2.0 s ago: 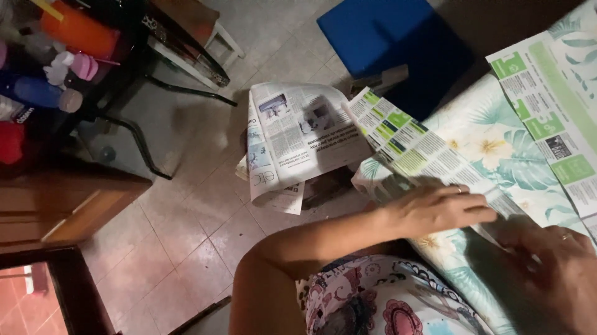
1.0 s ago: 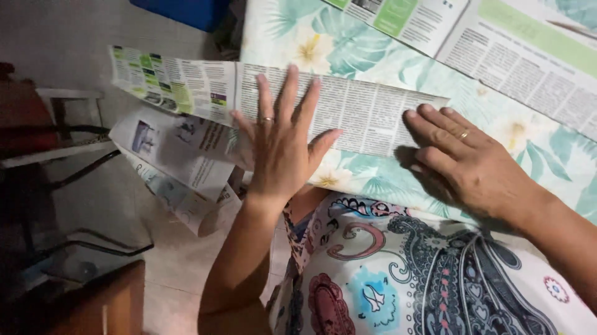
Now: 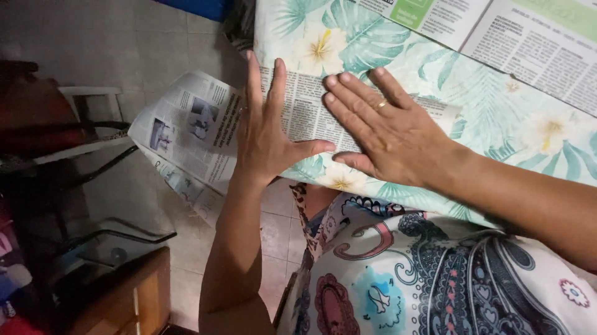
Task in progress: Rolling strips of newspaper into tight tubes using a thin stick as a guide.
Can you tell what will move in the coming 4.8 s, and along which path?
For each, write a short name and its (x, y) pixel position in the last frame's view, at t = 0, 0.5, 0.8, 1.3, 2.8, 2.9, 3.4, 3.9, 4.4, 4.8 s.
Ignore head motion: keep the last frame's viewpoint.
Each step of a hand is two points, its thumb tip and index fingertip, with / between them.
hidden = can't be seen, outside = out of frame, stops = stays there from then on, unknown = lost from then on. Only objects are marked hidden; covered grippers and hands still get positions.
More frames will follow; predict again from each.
newspaper strip: (303, 107) (297, 108) (297, 108) (318, 109) (351, 118) (346, 121) (348, 121) stops
thin wooden stick: hidden hidden hidden hidden hidden outside (560, 155) (560, 165) (559, 164) (549, 168)
left hand: (335, 148)/(277, 63) (289, 139)/(260, 88) (264, 123)/(269, 112) (336, 110)/(282, 72) (453, 174)/(468, 139) (447, 169)/(461, 136) (441, 169)/(439, 152) (446, 162)/(443, 159) (441, 156)/(444, 157) (427, 159)/(450, 163)
right hand: (337, 161)/(325, 94) (382, 178)/(394, 95) (385, 181)/(396, 96) (386, 178)/(401, 98) outside outside (493, 164)/(496, 159) (472, 175)/(479, 160) (483, 167)/(489, 159) (493, 170)/(501, 162)

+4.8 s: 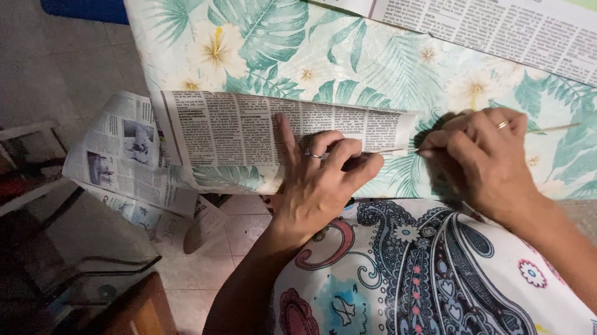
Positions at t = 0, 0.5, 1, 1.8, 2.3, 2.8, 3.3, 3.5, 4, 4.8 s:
newspaper strip: (261, 128) (261, 130) (262, 130) (261, 131) (261, 132) (257, 130) (253, 129) (255, 130) (251, 129) (278, 122)
thin wooden stick: (476, 138) (478, 140) (483, 144) (480, 140) (481, 135) (453, 141) (431, 142) (427, 143) (437, 142) (418, 135)
left hand: (352, 154)/(372, 155) (367, 154)/(375, 153) (364, 154)/(370, 158) (370, 164)/(368, 153) (366, 162)/(372, 153) (356, 164)/(368, 149) (353, 164)/(366, 150) (353, 164)/(366, 152) (361, 171)/(355, 143) (297, 139)/(260, 100)
right hand: (426, 147)/(431, 139) (395, 167)/(407, 155) (397, 156)/(398, 145) (392, 150)/(416, 149) (390, 139)/(404, 139) (507, 138)/(510, 124) (448, 137)/(447, 128) (424, 168)/(427, 145) (364, 196)/(364, 146) (338, 196)/(353, 140)

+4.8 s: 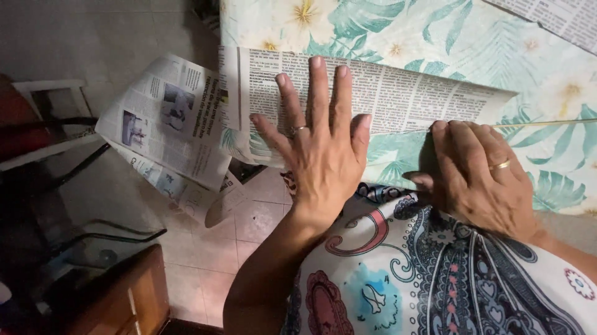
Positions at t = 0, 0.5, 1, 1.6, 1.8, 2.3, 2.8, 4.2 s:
newspaper strip: (359, 95) (357, 92) (357, 88) (347, 86) (340, 83) (341, 82) (367, 96) (377, 92)
thin wooden stick: (522, 124) (522, 115) (520, 99) (515, 85) (513, 78) hidden hidden hidden
left hand: (374, 117)/(346, 69) (361, 106)/(337, 58) (347, 96)/(331, 51) (326, 83)/(265, 45) (315, 79)/(255, 43) (328, 79)/(264, 45) (378, 104)/(325, 60) (357, 79)/(310, 35)
right hand: (408, 180)/(439, 123) (399, 182)/(430, 121) (393, 182)/(426, 109) (382, 167)/(424, 89) (386, 162)/(418, 87) (408, 139)/(426, 87) (461, 143)/(466, 125) (473, 149)/(498, 91)

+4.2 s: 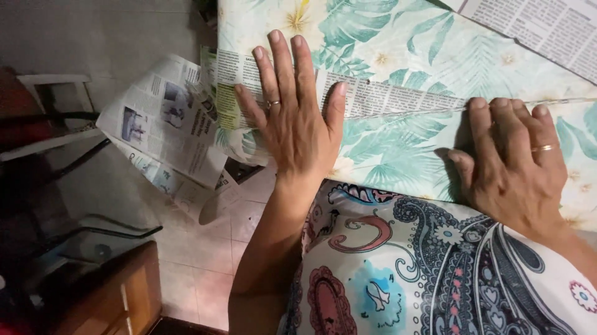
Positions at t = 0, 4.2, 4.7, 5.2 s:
newspaper strip: (364, 98) (279, 93) (282, 98) (296, 92)
left hand: (345, 85)/(301, 40) (202, 131)/(195, 119) (206, 125)/(208, 123) (197, 101)/(205, 94)

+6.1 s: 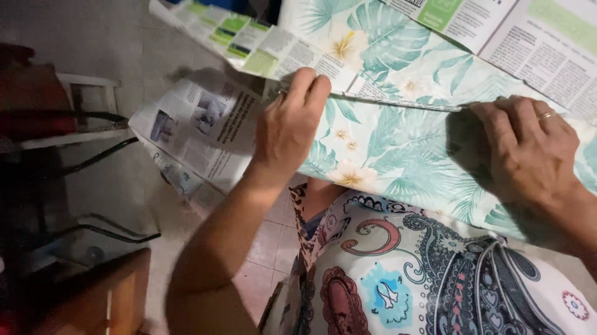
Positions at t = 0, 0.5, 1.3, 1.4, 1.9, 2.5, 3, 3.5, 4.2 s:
newspaper strip: (345, 82) (320, 77) (314, 69) (313, 65) (314, 64) (320, 70) (323, 73) (331, 73) (372, 103)
left hand: (316, 86)/(320, 91) (299, 80)/(270, 58) (298, 82)/(286, 58) (302, 82)/(296, 60) (306, 80)/(292, 48) (302, 65)/(295, 37) (300, 72)/(294, 54) (292, 70)/(292, 50) (338, 116)/(337, 109)
right hand: (450, 138)/(472, 99) (421, 162)/(452, 111) (409, 164)/(393, 163) (408, 168)/(392, 167) (430, 150)/(425, 148) (421, 173)/(405, 172) (434, 167)/(433, 151) (464, 174)/(452, 158) (539, 186)/(521, 167)

